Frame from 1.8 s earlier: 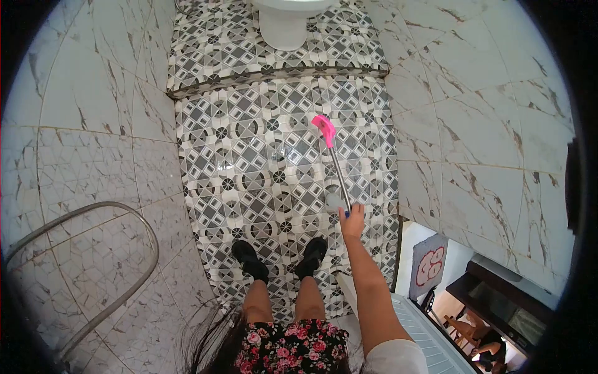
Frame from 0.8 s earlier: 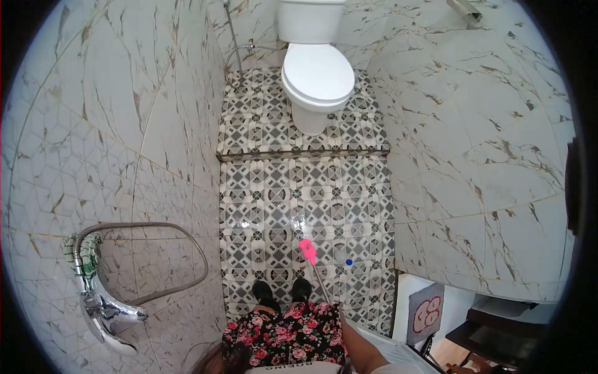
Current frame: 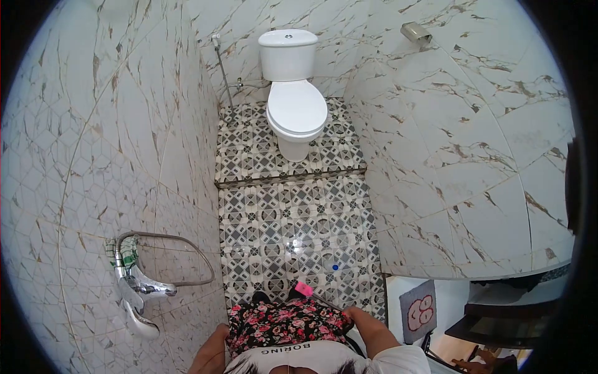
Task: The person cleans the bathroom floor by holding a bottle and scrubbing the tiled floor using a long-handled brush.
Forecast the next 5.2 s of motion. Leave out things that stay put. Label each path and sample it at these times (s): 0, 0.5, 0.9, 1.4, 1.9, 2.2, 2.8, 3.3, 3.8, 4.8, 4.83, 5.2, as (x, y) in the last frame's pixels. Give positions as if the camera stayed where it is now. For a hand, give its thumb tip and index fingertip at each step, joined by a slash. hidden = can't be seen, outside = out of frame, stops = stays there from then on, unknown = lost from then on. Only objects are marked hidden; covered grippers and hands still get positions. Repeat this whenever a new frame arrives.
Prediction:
pink long-handled scrub brush: (331, 306) (331, 277) (298, 266) (307, 261) (299, 241) (277, 251) (288, 224) (293, 227) (268, 250) (261, 258) (262, 248) (258, 259)
left hand: (233, 326)/(228, 330) (229, 321)/(227, 322) (239, 302)/(244, 303) (234, 281)/(241, 282) (246, 267)/(239, 261) (250, 268)/(236, 259) (245, 267)/(234, 264) (240, 268)/(233, 264) (229, 267)/(230, 267) (225, 267)/(222, 267) stops
right hand: (343, 324)/(342, 321) (336, 300)/(341, 300) (306, 286)/(309, 285) (309, 277)/(309, 278) (300, 248)/(302, 249) (286, 254)/(289, 256) (287, 235)/(291, 237) (290, 238)/(293, 238) (275, 254)/(278, 253) (269, 257)/(273, 255) (269, 250)/(274, 248) (267, 255)/(269, 254)

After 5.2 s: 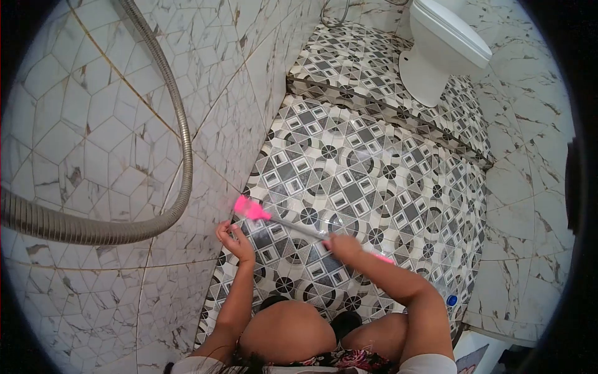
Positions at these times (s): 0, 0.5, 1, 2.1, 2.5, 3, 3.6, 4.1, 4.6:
pink long-handled scrub brush: (313, 234) (335, 220) (346, 209) (356, 215) (384, 205) (378, 191) (324, 202) (320, 213) (359, 187)
left hand: (234, 226)/(227, 222) (247, 223)/(241, 218) (234, 232)/(228, 228) (252, 232)/(248, 225) (260, 232)/(257, 226) (250, 234)/(247, 228) (256, 238)/(244, 229) stops
right hand: (336, 233)/(340, 233) (354, 226)/(361, 227) (352, 224)/(359, 223) (372, 225)/(374, 228) (374, 221)/(379, 222) (383, 205)/(386, 207) (336, 207)/(342, 206) (334, 219)/(341, 219) (365, 201)/(367, 205)

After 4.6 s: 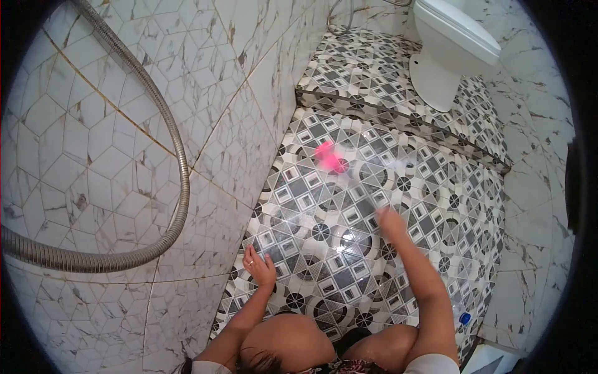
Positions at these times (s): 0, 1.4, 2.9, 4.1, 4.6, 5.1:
pink long-handled scrub brush: (371, 201) (417, 230) (399, 180) (438, 203) (432, 248) (406, 255)
left hand: (267, 256)/(251, 247) (273, 248)/(262, 237) (292, 259)/(260, 225) stops
right hand: (377, 216)/(380, 219) (414, 241)/(416, 248) (390, 196)/(391, 201) (424, 217)/(423, 220) (416, 260)/(415, 270) (397, 265)/(400, 269)

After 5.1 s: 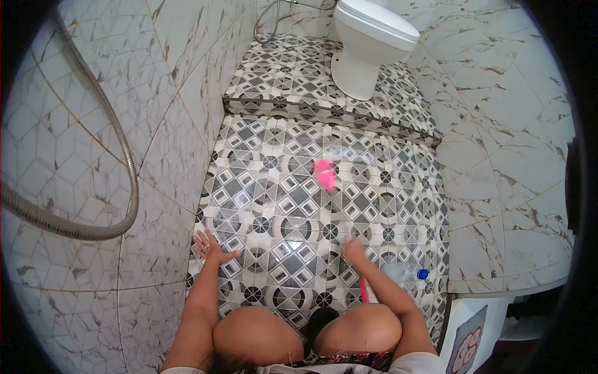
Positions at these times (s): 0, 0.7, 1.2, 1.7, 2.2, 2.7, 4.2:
pink long-handled scrub brush: (347, 231) (295, 185) (270, 206) (269, 211) (264, 214) (242, 205) (248, 217)
left hand: (239, 256)/(203, 229) (224, 257)/(206, 246) (221, 262)/(195, 251) (213, 261)/(194, 255) (219, 254)/(213, 241) (217, 235)/(211, 234) (212, 255)/(208, 242)
right hand: (340, 242)/(344, 246) (309, 192)/(309, 188) (279, 212)/(280, 209) (279, 225)/(277, 221) (272, 214)/(275, 210) (246, 203)/(249, 199) (244, 222)/(249, 219)

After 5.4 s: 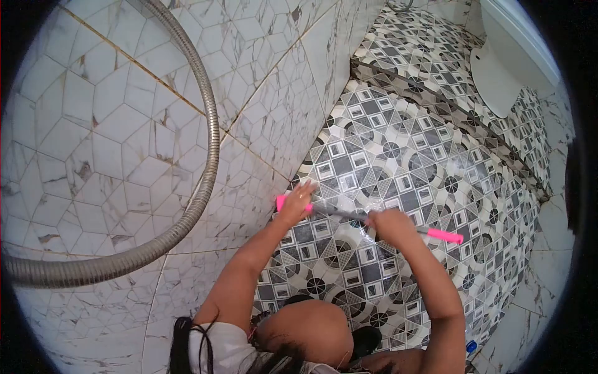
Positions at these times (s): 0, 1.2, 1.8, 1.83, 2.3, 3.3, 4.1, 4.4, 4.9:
pink long-handled scrub brush: (366, 219) (398, 194) (422, 181) (434, 178) (480, 213) (415, 194) (327, 170) (332, 145) (323, 170)
left hand: (308, 211)/(313, 193) (303, 212)/(293, 198) (343, 220)/(319, 176) (343, 221)/(319, 176) (341, 222)/(319, 175) (323, 238)/(306, 192) (315, 239)/(299, 194) stops
right hand: (370, 223)/(375, 221) (400, 201)/(404, 203) (417, 193)/(420, 201) (427, 191)/(428, 200) (464, 223)/(463, 227) (410, 199)/(409, 199) (325, 164)/(321, 177) (321, 158)/(322, 160) (316, 168)/(317, 173)

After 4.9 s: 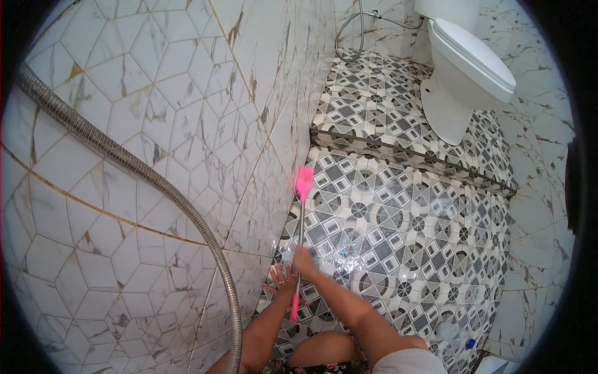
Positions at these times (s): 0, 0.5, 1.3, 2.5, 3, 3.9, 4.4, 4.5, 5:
pink long-handled scrub brush: (301, 242) (318, 227) (366, 186) (489, 305) (462, 316) (469, 291) (463, 314) stops
clear plastic bottle with blue cap: (452, 335) (452, 335) (452, 335) (452, 335) (455, 338) (321, 297) (381, 319) stops
left hand: (307, 303)/(285, 266) (308, 304)/(284, 266) (308, 305)/(284, 266) (335, 291)/(327, 269) (449, 349)/(469, 329) (335, 305)/(324, 291) (381, 332)/(386, 312) stops
right hand: (295, 242)/(296, 245) (316, 226)/(318, 231) (363, 188)/(368, 189) (484, 304)/(485, 308) (450, 323)/(447, 324) (461, 294)/(460, 298) (417, 317)/(416, 312) (407, 321)/(407, 318) (395, 326)/(396, 320)

